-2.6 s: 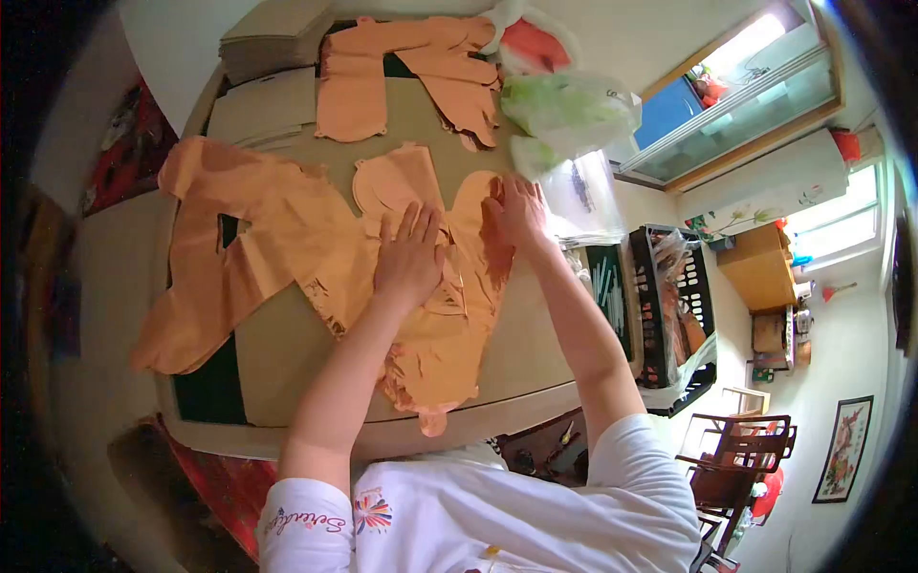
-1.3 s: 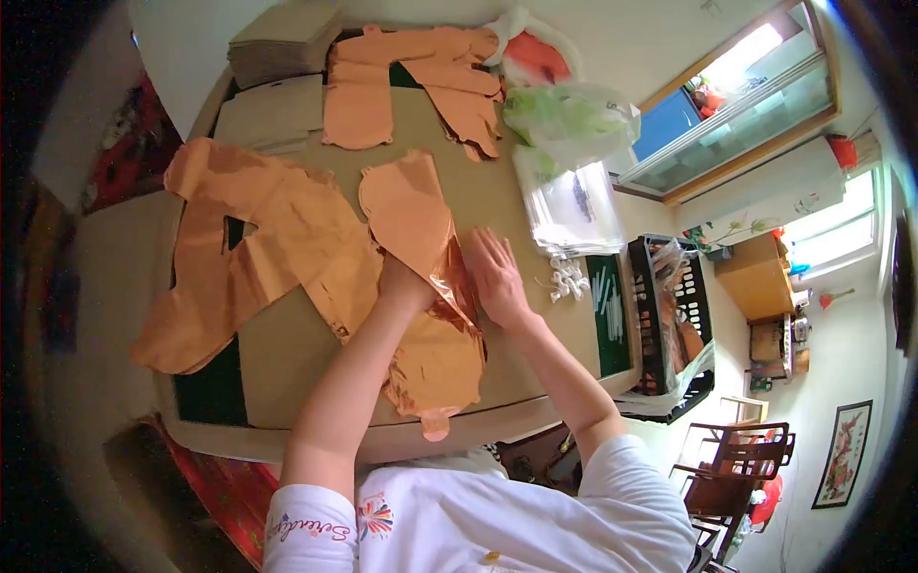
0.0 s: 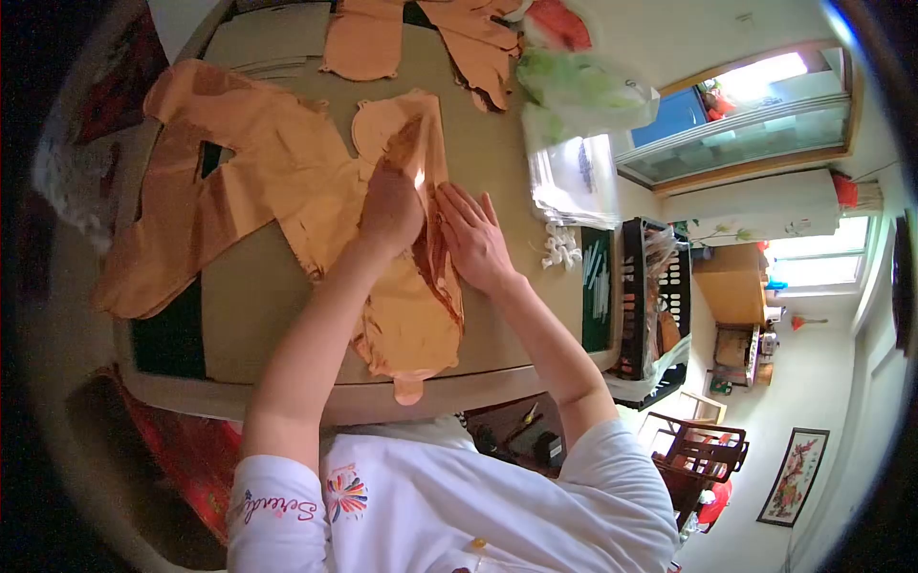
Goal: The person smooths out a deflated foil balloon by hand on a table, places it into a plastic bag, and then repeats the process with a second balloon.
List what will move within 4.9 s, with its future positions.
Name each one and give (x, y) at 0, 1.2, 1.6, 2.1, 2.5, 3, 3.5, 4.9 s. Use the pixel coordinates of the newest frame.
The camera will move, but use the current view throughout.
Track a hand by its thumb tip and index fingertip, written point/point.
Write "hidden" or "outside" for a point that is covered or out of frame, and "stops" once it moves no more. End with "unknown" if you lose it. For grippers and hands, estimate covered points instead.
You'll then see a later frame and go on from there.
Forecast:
left hand: (419, 178)/(416, 144) (428, 214)/(430, 187) (429, 203)/(427, 179) (427, 191)/(440, 156) stops
right hand: (446, 225)/(441, 191) (446, 222)/(444, 189) (443, 218)/(443, 185) (445, 215)/(442, 188) (456, 189)/(450, 167) (450, 175)/(444, 147) (447, 132)/(441, 109) (492, 280)/(478, 253)

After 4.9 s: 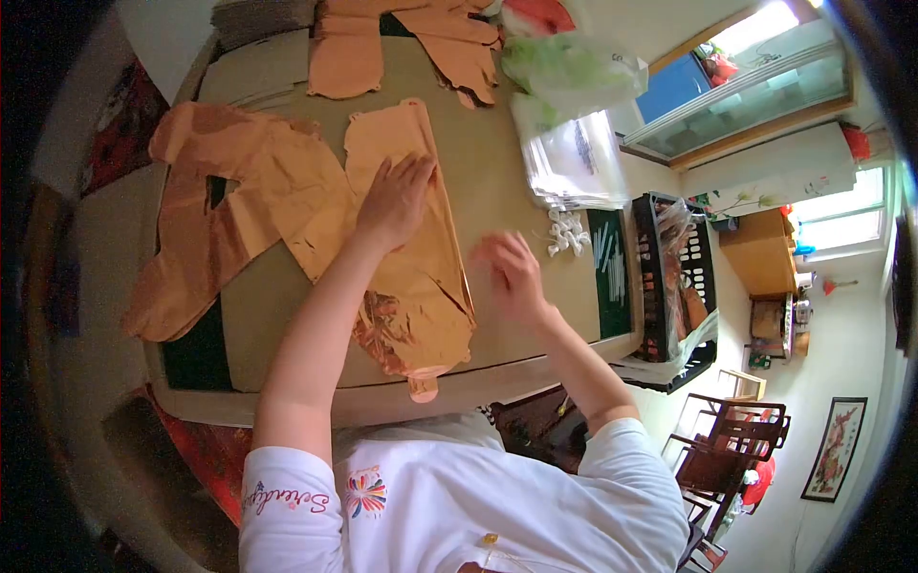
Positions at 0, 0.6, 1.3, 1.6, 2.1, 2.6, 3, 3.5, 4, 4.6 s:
rose-gold foil letter balloon with red dot: (402, 251) (395, 248) (385, 260) (389, 256) (410, 258) (394, 258) (393, 253) (400, 254) (398, 253) (390, 256)
left hand: (417, 189)/(427, 158) (410, 186)/(414, 163) (312, 192)/(314, 182) (317, 173)/(328, 171) (428, 246)/(418, 219) (352, 190)/(334, 174) (362, 156)/(343, 158) (386, 180)/(378, 158) (383, 180)/(373, 152) (314, 184)/(301, 169)
right hand: (495, 273)/(476, 247) (427, 190)/(424, 159) (419, 197)/(416, 178) (419, 199)/(414, 180) (415, 194)/(413, 166) (418, 201)/(405, 176) (416, 202)/(404, 179) (416, 206)/(404, 180) (402, 198)/(391, 167) (399, 198)/(391, 168)

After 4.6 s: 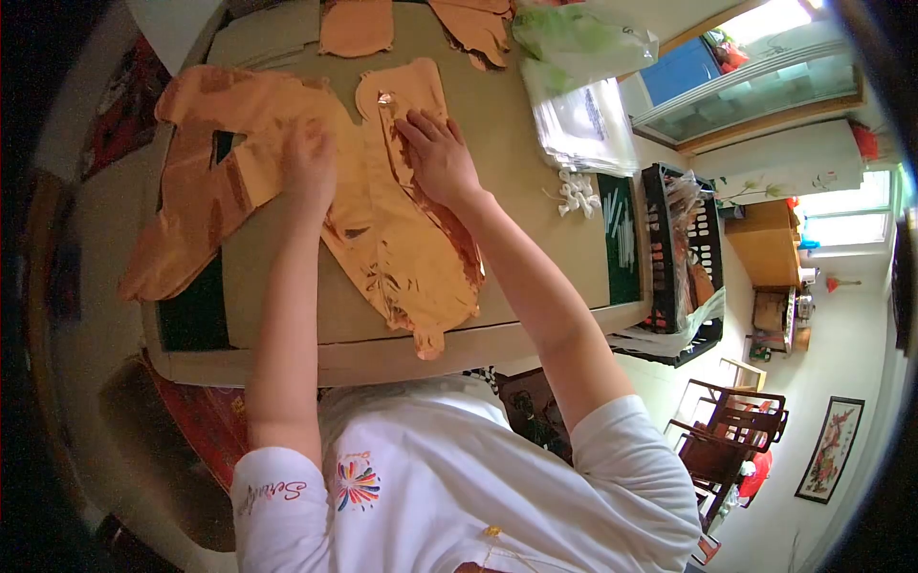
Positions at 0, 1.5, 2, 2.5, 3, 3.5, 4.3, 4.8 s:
rose-gold foil letter balloon with red dot: (399, 208) (400, 203) (397, 199) (393, 203) (415, 203) stops
left hand: (324, 132)/(311, 119) (386, 116)/(387, 96) (373, 88)/(370, 73) (288, 174)/(289, 166) (396, 155)/(395, 153) (396, 176)/(390, 141) (407, 171)/(393, 135) (402, 168)/(388, 135)
right hand: (409, 151)/(402, 121) (408, 129)/(401, 100) (402, 131)/(399, 103) (404, 129)/(398, 105) (403, 133)/(399, 104) (403, 152)/(404, 110) (399, 130)/(399, 101) (401, 131)/(400, 103)

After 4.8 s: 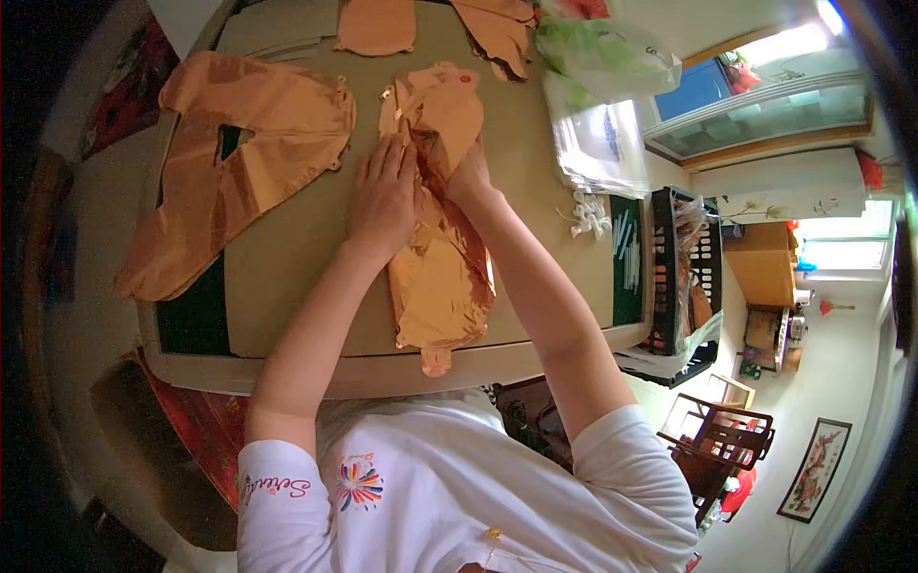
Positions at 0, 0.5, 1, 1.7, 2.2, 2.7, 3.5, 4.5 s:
left hand: (418, 180)/(406, 144) (420, 182)/(407, 145) (418, 180)/(407, 144) (410, 164)/(406, 129) (407, 208)/(392, 162) (418, 201)/(400, 156) unknown
right hand: (419, 141)/(420, 110) (431, 134)/(438, 105) (424, 158)/(431, 124) (422, 158)/(424, 125) (420, 157)/(424, 126) (456, 274)/(442, 243) (446, 366)/(422, 350) (502, 342)/(486, 325)

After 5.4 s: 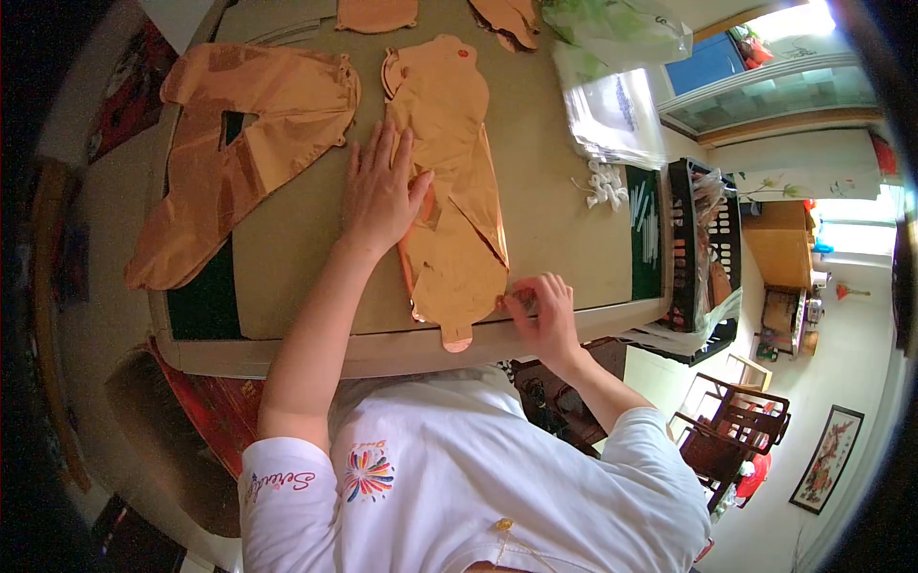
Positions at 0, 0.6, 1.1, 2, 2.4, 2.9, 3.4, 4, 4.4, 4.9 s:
right hand: (514, 297)/(519, 290) (493, 306)/(477, 284) (443, 150)/(443, 114) (434, 150)/(439, 113) (432, 150)/(438, 114) (438, 145)/(441, 110) (443, 140)/(450, 101) stops

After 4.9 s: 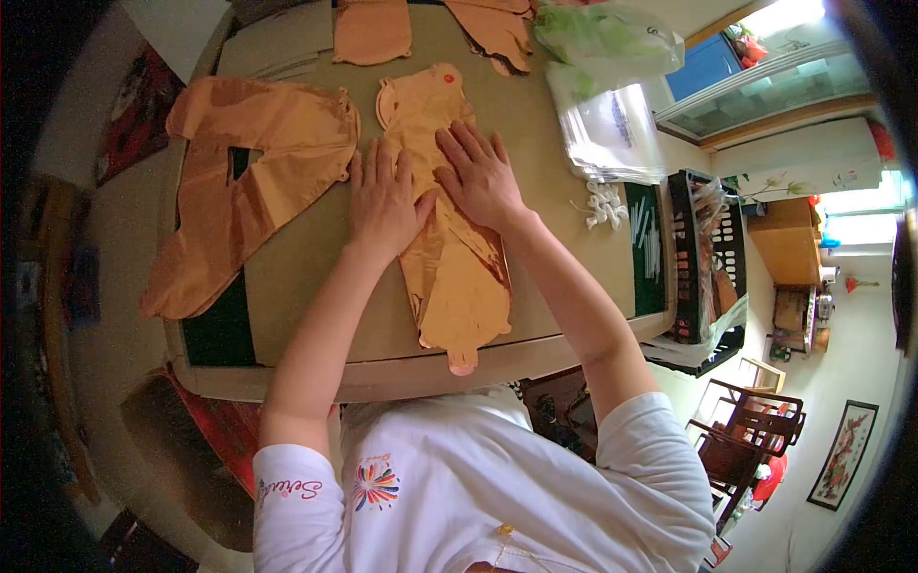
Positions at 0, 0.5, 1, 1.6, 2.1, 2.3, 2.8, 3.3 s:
thin cardboard sheet: (275, 32) (275, 32) (275, 32) (272, 38) (263, 26) (272, 36) (272, 36) (273, 11)
left hand: (428, 188)/(401, 147) (433, 202)/(425, 159) stops
right hand: (441, 171)/(445, 134) (447, 163)/(448, 130) (430, 80)/(431, 56) (326, 48)/(317, 40) (325, 30)/(332, 25) (324, 46)/(329, 48) (332, 42)/(330, 31) (329, 9)/(336, 1)

